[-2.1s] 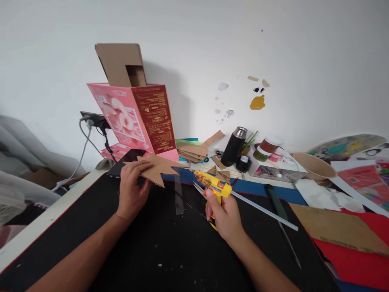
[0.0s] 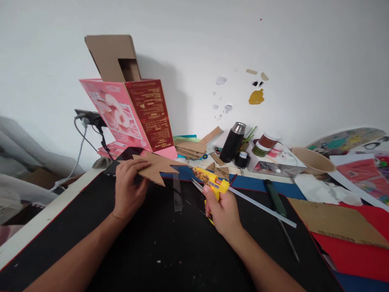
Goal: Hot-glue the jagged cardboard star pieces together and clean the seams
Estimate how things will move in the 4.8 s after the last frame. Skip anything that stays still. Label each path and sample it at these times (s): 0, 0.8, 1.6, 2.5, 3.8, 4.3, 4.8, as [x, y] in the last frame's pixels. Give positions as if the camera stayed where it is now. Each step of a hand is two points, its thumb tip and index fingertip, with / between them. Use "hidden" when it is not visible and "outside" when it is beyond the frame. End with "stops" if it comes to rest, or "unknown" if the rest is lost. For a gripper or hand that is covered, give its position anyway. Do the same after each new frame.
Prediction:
right hand: [204, 185]/[208, 211] [203, 186]/[206, 210] [204, 186]/[207, 211] [203, 185]/[208, 211] [202, 186]/[201, 204] [203, 186]/[199, 199] [202, 187]/[200, 203]

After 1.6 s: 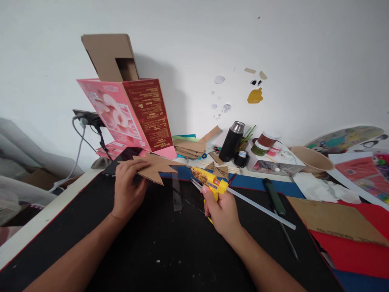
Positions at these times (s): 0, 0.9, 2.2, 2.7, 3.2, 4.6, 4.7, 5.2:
yellow hot glue gun: [210, 183] [210, 182] [209, 184] [209, 184] [209, 184] [215, 185] [219, 182] [221, 179]
jagged cardboard star piece: [153, 166] [152, 167] [152, 167] [152, 166] [151, 167] [160, 199] stops
left hand: [148, 172]/[151, 165] [147, 171]/[150, 165] [148, 172]/[150, 165] [148, 172]/[149, 165] [147, 171]/[149, 165] [167, 175]/[166, 182] stops
right hand: [203, 185]/[206, 211] [202, 184]/[207, 210] [201, 186]/[200, 203] [202, 186]/[198, 199] [201, 187]/[199, 202] [206, 185]/[202, 201] [209, 183]/[206, 199] [211, 180]/[211, 204]

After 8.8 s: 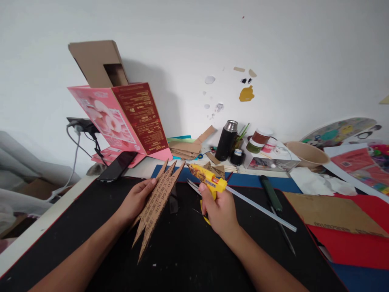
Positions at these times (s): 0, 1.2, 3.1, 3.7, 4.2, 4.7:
jagged cardboard star piece: [156, 204] [156, 205] [157, 204] [140, 185] [120, 163] [146, 174]
left hand: [160, 179]/[162, 189] [160, 179]/[162, 188] [161, 180]/[163, 188] [136, 170]/[144, 173] [120, 168]/[114, 168] [144, 183]/[154, 174]

